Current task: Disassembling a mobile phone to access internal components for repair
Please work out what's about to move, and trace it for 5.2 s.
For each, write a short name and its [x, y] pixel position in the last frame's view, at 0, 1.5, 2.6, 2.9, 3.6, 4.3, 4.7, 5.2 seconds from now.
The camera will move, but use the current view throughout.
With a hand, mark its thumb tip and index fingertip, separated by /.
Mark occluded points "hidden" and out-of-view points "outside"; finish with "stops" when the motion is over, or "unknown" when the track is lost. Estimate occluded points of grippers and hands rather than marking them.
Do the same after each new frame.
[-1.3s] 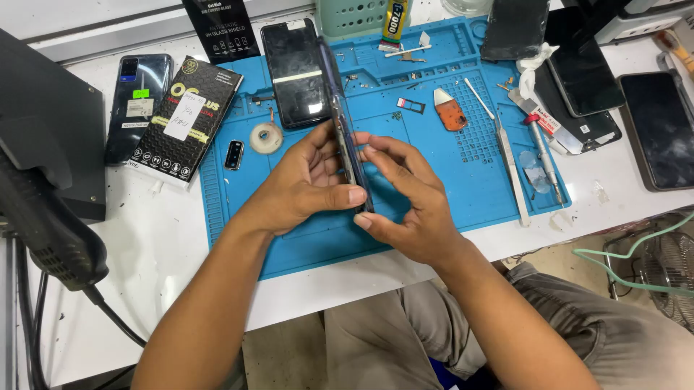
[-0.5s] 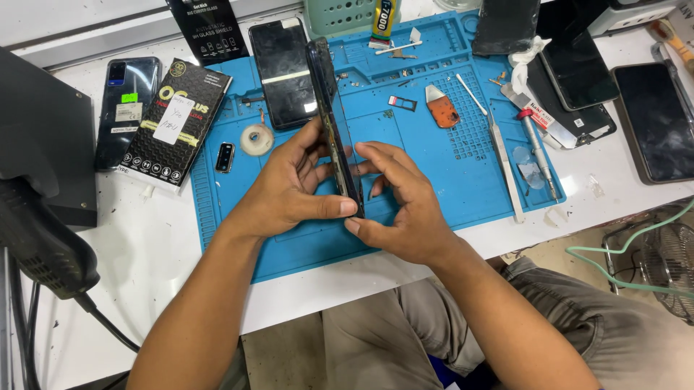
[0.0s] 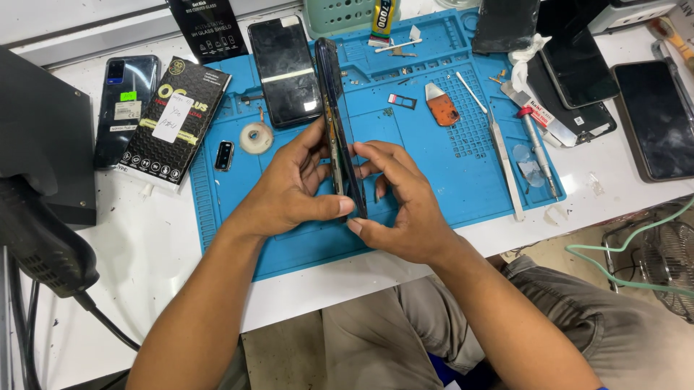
opened smartphone body with battery: [332, 128] [339, 147] [331, 149] [322, 150] [317, 151] [308, 146] [319, 151] [315, 158]
phone housing frame with metal plate: [344, 128] [353, 147] [349, 149] [341, 149] [338, 148] [329, 142] [338, 145] [339, 154]
left hand: [358, 212]/[346, 114] [358, 216]/[358, 140] [344, 213]/[359, 145] [335, 214]/[357, 147] [338, 216]/[364, 145] [331, 199]/[349, 138] [339, 205]/[368, 135] [330, 214]/[363, 127]
right hand: [350, 220]/[358, 143] [349, 249]/[359, 143] [347, 247]/[358, 139] [339, 248]/[355, 141] [336, 243]/[353, 141] [342, 229]/[350, 146] [338, 233]/[356, 144] [334, 248]/[358, 139]

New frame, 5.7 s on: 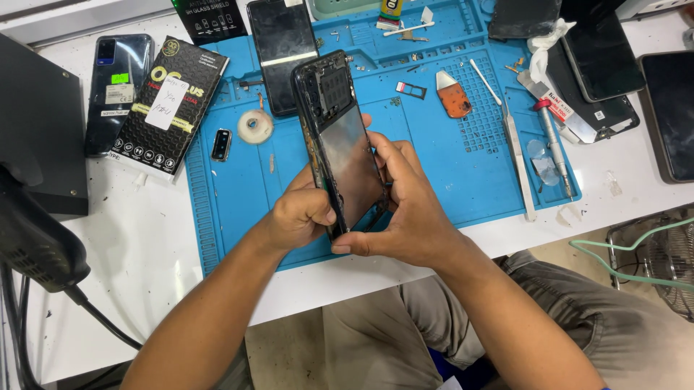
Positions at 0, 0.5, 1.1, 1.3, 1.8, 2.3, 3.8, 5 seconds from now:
opened smartphone body with battery: [313, 152] [311, 149] [348, 110] [353, 114] [355, 114] [345, 128] [362, 132] [358, 149]
phone housing frame with metal plate: [344, 146] [342, 147] [344, 171] [347, 175] [348, 175] [375, 149] [383, 167] [374, 185]
motherboard cover with black graphite sheet: [334, 87] [331, 88] [359, 107] [364, 111] [366, 112] hidden hidden hidden
left hand: [329, 218]/[370, 118] [330, 215]/[367, 122] [295, 228]/[320, 215] [297, 229]/[313, 222] [301, 233]/[328, 219] [329, 201]/[340, 78] [325, 184]/[327, 104] [315, 194]/[333, 115]
right hand: [335, 251]/[364, 131] [334, 251]/[366, 127] [397, 180]/[390, 170] [397, 179]/[391, 173] [396, 176]/[393, 169] [439, 174]/[433, 120] [434, 141]/[431, 112] [422, 154]/[427, 113]

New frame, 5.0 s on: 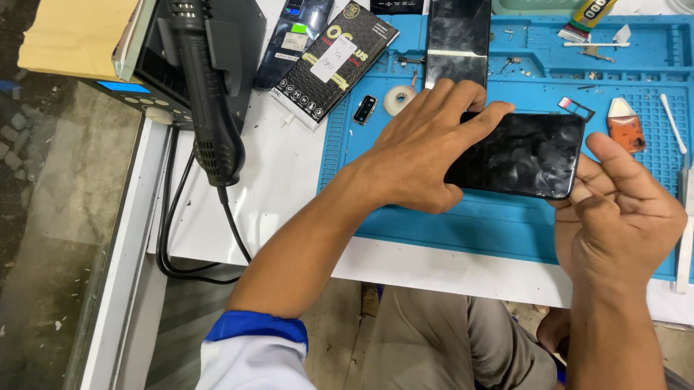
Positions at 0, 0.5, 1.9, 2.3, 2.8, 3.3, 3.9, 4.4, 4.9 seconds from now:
opened smartphone body with battery: [507, 154] [507, 159] [512, 164] [514, 139] [491, 126] [474, 112] [467, 117] [497, 151] [507, 189]
phone housing frame with metal plate: [510, 194] [509, 198] [499, 202] [517, 182] [513, 162] [525, 163] [652, 108] outside outside
motherboard cover with black graphite sheet: hidden hidden hidden hidden [533, 74] [504, 50] [492, 54] [535, 97] [553, 142]
left hand: [446, 184]/[505, 111] [445, 187]/[504, 119] [460, 200]/[520, 133] [463, 189]/[515, 113] [464, 176]/[520, 139] [458, 146]/[519, 103] [462, 150]/[515, 103] [482, 183]/[545, 154] [479, 224]/[537, 196]
right hand: [575, 180]/[599, 139] [576, 185]/[582, 134] [586, 165]/[579, 139] [577, 195]/[575, 125] [544, 185]/[544, 136] [550, 177]/[540, 165] [692, 134]/outside outside [516, 212]/[570, 160]

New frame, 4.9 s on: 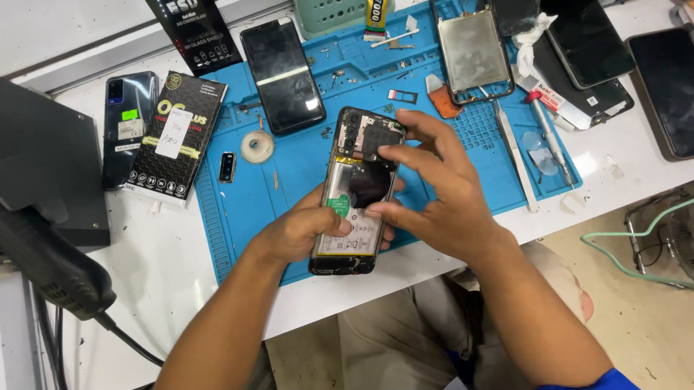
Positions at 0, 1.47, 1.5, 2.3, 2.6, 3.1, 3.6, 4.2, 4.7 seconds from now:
opened smartphone body with battery: [356, 192] [382, 215] [382, 215] [379, 218] [377, 221] [360, 186] [352, 181] stops
motherboard cover with black graphite sheet: [371, 139] [447, 144] [448, 143] [486, 116] [521, 104] [558, 110] [538, 110] [512, 118] [510, 113]
left hand: [348, 233]/[390, 183] [365, 244]/[416, 226] [364, 244]/[415, 226] [363, 246]/[414, 228] [361, 255]/[412, 231] [359, 221]/[398, 172] [355, 213]/[393, 164] stops
right hand: [370, 209]/[384, 151] [451, 150]/[450, 123] [453, 149]/[449, 118] [493, 127]/[493, 120] [532, 107]/[547, 108] [582, 123]/[623, 98] [557, 124]/[571, 108] [535, 123]/[553, 105] [505, 139]/[553, 75]

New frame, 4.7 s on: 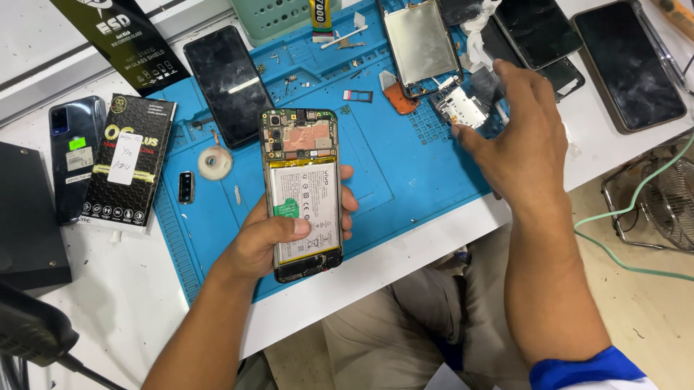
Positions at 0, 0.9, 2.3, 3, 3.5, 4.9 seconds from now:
opened smartphone body with battery: [303, 194] [299, 191] [291, 186] [324, 207] [323, 208] [326, 212]
motherboard cover with black graphite sheet: [462, 104] [448, 105] [370, 66] stops
left hand: [307, 230]/[347, 170] [304, 225]/[343, 166] [300, 219]/[329, 158] [321, 241]/[357, 190] [322, 242]/[358, 201] [325, 246]/[361, 209]
right hand: [460, 131]/[498, 62] [470, 106]/[489, 79] [397, 101]/[403, 63] [393, 167]/[373, 153] [391, 180]/[362, 166] [387, 182]/[363, 157]

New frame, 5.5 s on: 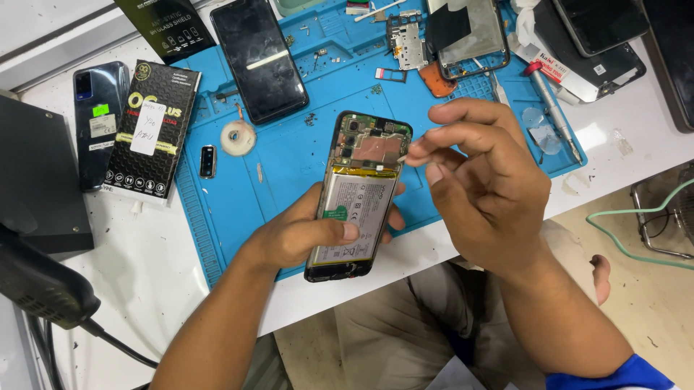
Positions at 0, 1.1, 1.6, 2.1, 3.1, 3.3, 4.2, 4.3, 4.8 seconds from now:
opened smartphone body with battery: [357, 196] [324, 174] [319, 170] [326, 174] [360, 200] [361, 202] [357, 207] stops
left hand: [354, 234]/[396, 185] [281, 168]/[372, 152] [268, 162]/[366, 145] [281, 172]/[373, 149] [327, 200]/[401, 189] [329, 204]/[400, 206] [338, 213]/[402, 210] stops
right hand: [436, 161]/[431, 139] [421, 169]/[420, 155] [407, 182]/[403, 176] [407, 186]/[401, 183] [435, 181]/[425, 166] [430, 186]/[409, 177] [427, 173]/[431, 135] [427, 172]/[432, 134] [426, 173]/[438, 136]

